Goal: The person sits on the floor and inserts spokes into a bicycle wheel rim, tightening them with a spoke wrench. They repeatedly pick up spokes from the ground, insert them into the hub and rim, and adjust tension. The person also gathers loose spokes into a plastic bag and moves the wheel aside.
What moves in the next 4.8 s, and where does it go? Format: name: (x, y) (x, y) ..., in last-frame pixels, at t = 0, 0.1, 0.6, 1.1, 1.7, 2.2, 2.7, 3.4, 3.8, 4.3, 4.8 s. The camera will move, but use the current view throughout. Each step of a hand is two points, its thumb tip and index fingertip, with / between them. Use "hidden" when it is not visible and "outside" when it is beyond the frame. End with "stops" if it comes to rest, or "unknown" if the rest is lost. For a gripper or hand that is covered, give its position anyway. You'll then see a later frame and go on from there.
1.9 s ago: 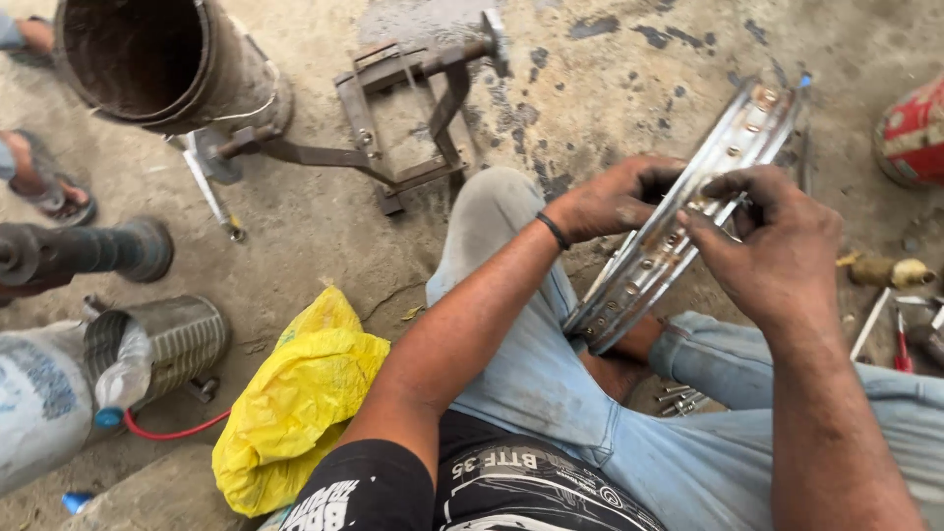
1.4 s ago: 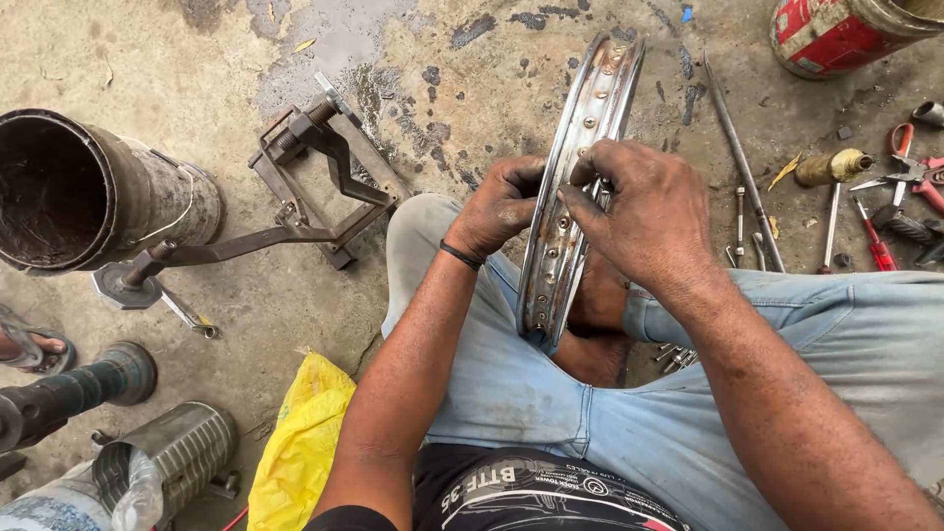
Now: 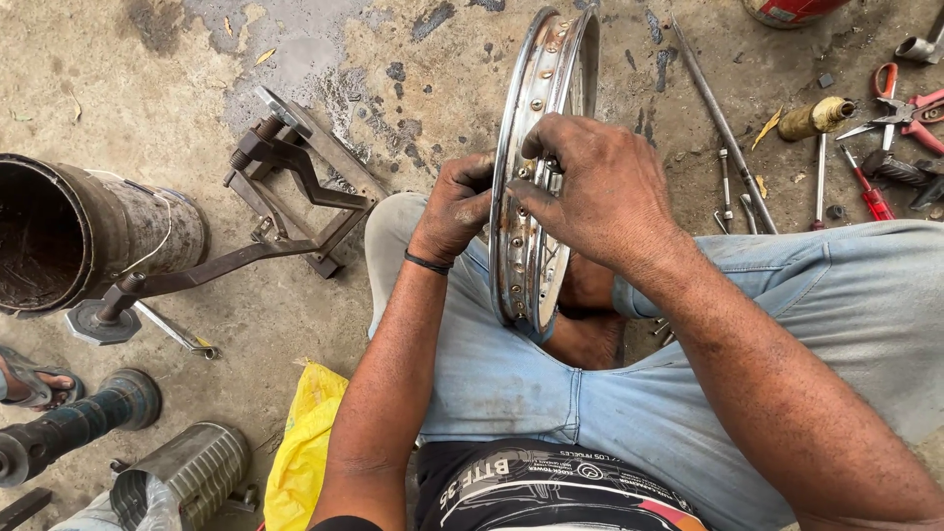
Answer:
chrome spoked wheel: (547, 177) (547, 178) (546, 175) (546, 174) (546, 175) (546, 175) (546, 175) (545, 177) (537, 175) (517, 172) (465, 169)
thin steel spoke: hidden hidden hidden hidden hidden hidden hidden hidden (624, 171) (576, 177) (580, 128)
left hand: (515, 188)/(522, 169) (516, 187)/(522, 168) (522, 187)/(527, 165) (521, 188)/(526, 165) (523, 188)/(526, 173) (523, 190)/(525, 172) (525, 188)/(526, 173) (518, 194)/(517, 183) (495, 128)/(503, 128) (454, 142)/(461, 129) (441, 146)/(440, 135)
right hand: (525, 188)/(539, 160) (523, 184)/(538, 159) (523, 182)/(538, 159) (526, 185)/(541, 162) (527, 179)/(539, 161) (524, 187)/(536, 160) (526, 184)/(538, 159) (597, 122)/(585, 120) (530, 177)/(544, 132) (484, 165)/(492, 157) (590, 62)/(576, 68)

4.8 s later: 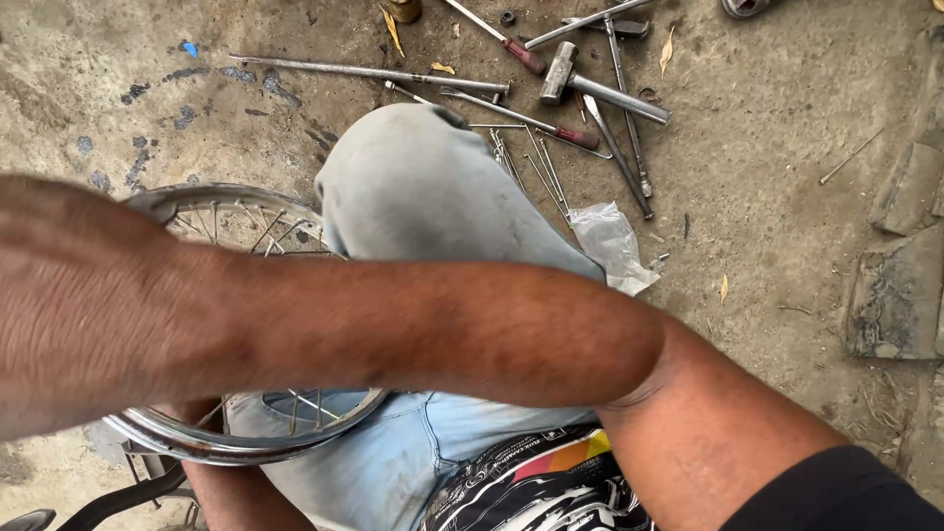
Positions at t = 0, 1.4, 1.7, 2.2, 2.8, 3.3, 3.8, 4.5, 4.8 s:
thin steel spoke: (267, 233) (267, 233) (267, 233) (267, 233) (267, 233) (251, 243) (245, 297) (242, 308) (251, 303)
left hand: (203, 335)/(195, 329) (245, 404)/(239, 397) outside outside outside outside outside (211, 352)/(211, 348) (244, 379)/(234, 372)
right hand: (23, 327)/(53, 314) (361, 171)/(351, 151) (336, 161)/(319, 135) (332, 161)/(306, 127) (322, 179)/(271, 137) (287, 223)/(264, 192) (264, 258)/(256, 241) (245, 284)/(243, 264) (259, 264)/(244, 243)

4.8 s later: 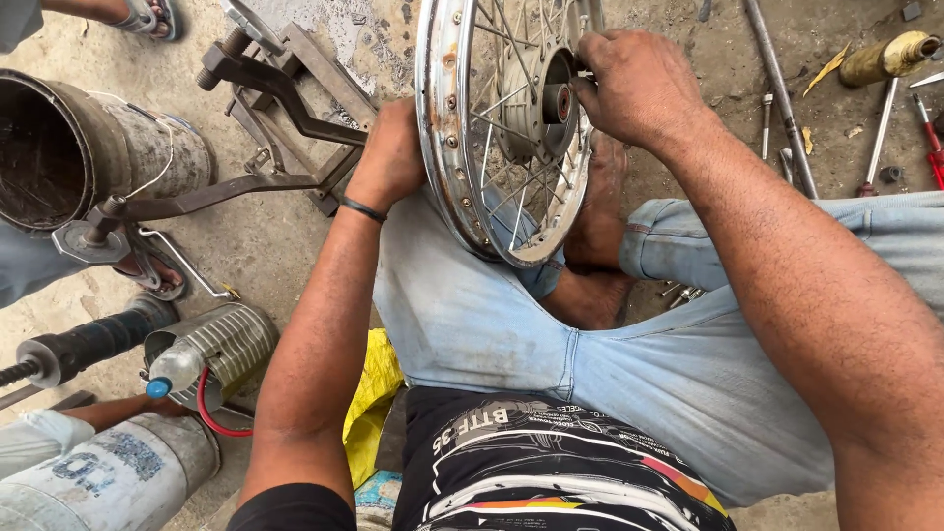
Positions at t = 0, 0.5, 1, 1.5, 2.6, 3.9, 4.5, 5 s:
chrome spoked wheel: (509, 111) (513, 112) (539, 109) (575, 68) (611, 124) (553, 109) (547, 98) (596, 121)
small metal spoke nipple: hidden hidden hidden (504, 130) (656, 19) hidden hidden hidden
left hand: (450, 132)/(451, 118) (416, 127)/(459, 126) (500, 78)/(541, 112) (464, 35)/(538, 66) (624, 38)/(651, 75) (492, 36)/(539, 65) (536, 38)/(564, 89) (648, 126)/(674, 144)
right hand: (573, 82)/(587, 55) (601, 68)/(593, 66) (631, 53)/(602, 54) (500, 166)/(505, 129) outside/(667, 29) (568, 69)/(566, 60) (579, 78)/(569, 60) (729, 66)/(719, 86)

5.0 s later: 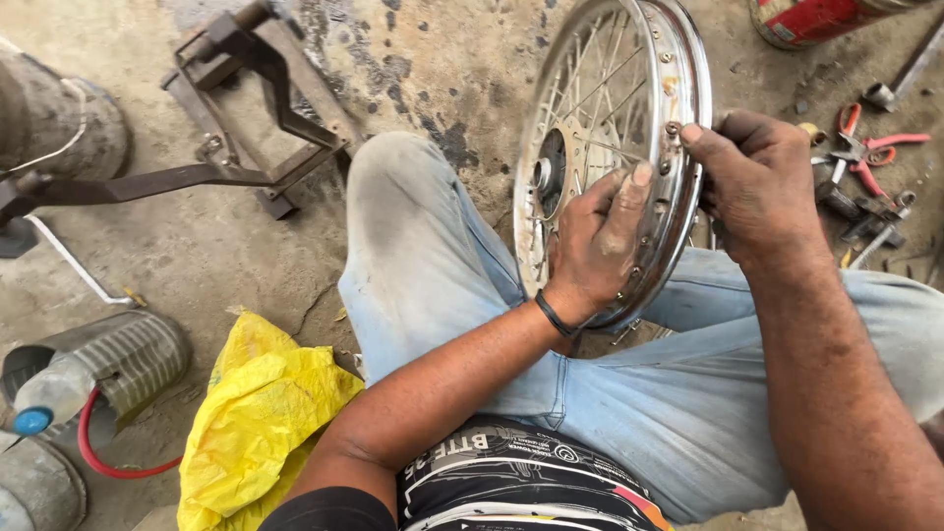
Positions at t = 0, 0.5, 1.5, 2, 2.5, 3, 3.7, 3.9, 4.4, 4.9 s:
chrome spoked wheel: (612, 162) (645, 174) (643, 181) (625, 185) (627, 162) (613, 160) (610, 159) (609, 160) (615, 167) (607, 161)
small metal spoke nipple: hidden hidden hidden hidden hidden hidden hidden hidden (802, 136) (760, 149)
left hand: (644, 172)/(653, 189) (695, 213)/(712, 186) (717, 219)/(714, 197) (707, 214)/(695, 202) (687, 188)/(686, 179) (668, 185)/(666, 178) (662, 186)/(662, 175) (647, 189)/(649, 183) (637, 177)/(638, 179) (627, 168)/(631, 163)
right hand: (703, 131)/(692, 146) (790, 125)/(769, 147) (788, 136)/(769, 158) (770, 129)/(752, 144) (732, 114)/(715, 135) (726, 137)/(709, 134) (722, 134)/(707, 130) (704, 149)/(696, 135) (785, 145)/(769, 131) (773, 154)/(753, 146)

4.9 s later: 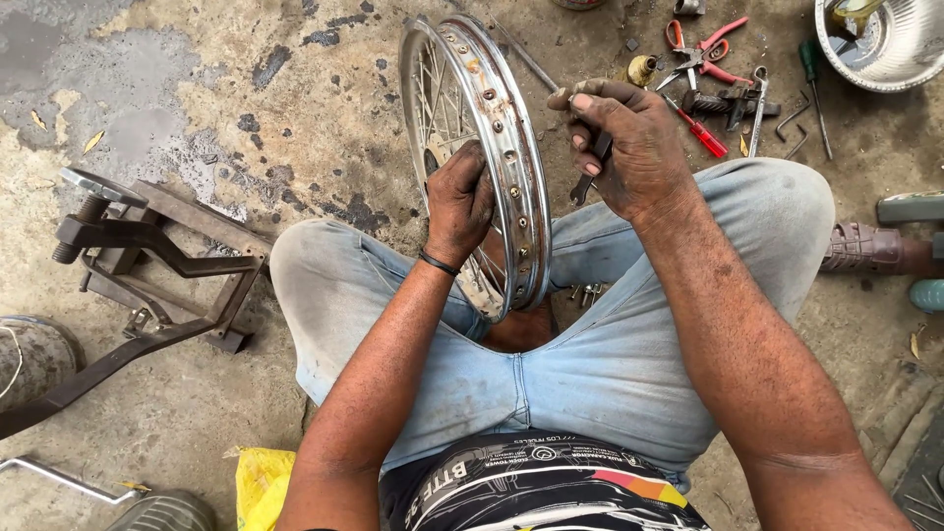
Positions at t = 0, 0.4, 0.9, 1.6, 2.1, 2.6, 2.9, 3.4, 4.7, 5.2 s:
small dark spoke wrench: (590, 168) (595, 185) (585, 150) (591, 174) hidden hidden hidden hidden (571, 159) (577, 155)
small metal spoke nipple: (574, 100) (550, 131) (533, 150) (538, 164) (530, 160) (532, 162) (527, 155) (525, 153) (530, 155) (536, 152)
left hand: (493, 164)/(496, 158) (515, 171)/(513, 158) (516, 168)/(517, 158) (526, 175)/(526, 160) (518, 169)/(519, 153) (513, 165)/(516, 154) (514, 167)/(515, 154) (515, 166)/(515, 153) (515, 169)/(512, 142) (518, 164)/(512, 139)
right hand: (584, 100)/(568, 100) (556, 133)/(549, 120) (536, 159)/(545, 140) (543, 175)/(554, 161) (539, 168)/(548, 149) (533, 172)/(538, 147) (534, 166)/(544, 148) (533, 164)/(542, 147) (536, 166)/(543, 143) (542, 161)/(550, 146)

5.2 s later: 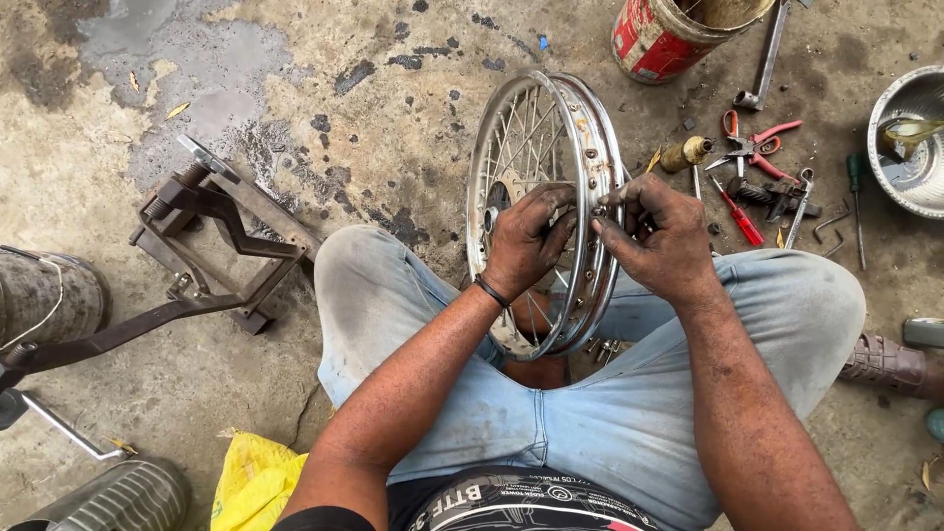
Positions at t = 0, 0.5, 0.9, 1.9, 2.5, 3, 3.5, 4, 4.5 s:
chrome spoked wheel: (546, 214) (545, 212) (544, 212) (541, 210) (501, 216) (442, 206) (458, 223) (537, 238) (541, 232)
small dark spoke wrench: (634, 221) (634, 222) (633, 226) (619, 236) (538, 260) hidden hidden hidden (596, 237)
left hand: (574, 217)/(573, 194) (576, 218)/(576, 197) (573, 216)/(574, 196) (563, 204)/(557, 175) (459, 149)/(479, 140) (436, 156)/(426, 135) (452, 148)/(466, 152) (516, 189)/(522, 168) (544, 198)/(557, 185)
right hand: (600, 220)/(611, 209) (600, 222)/(613, 209) (600, 223)/(608, 210) (596, 227)/(617, 203) (511, 259)/(527, 249) (450, 339)/(438, 326) (522, 308)/(506, 289) (589, 144)/(589, 153) (586, 161)/(586, 148)

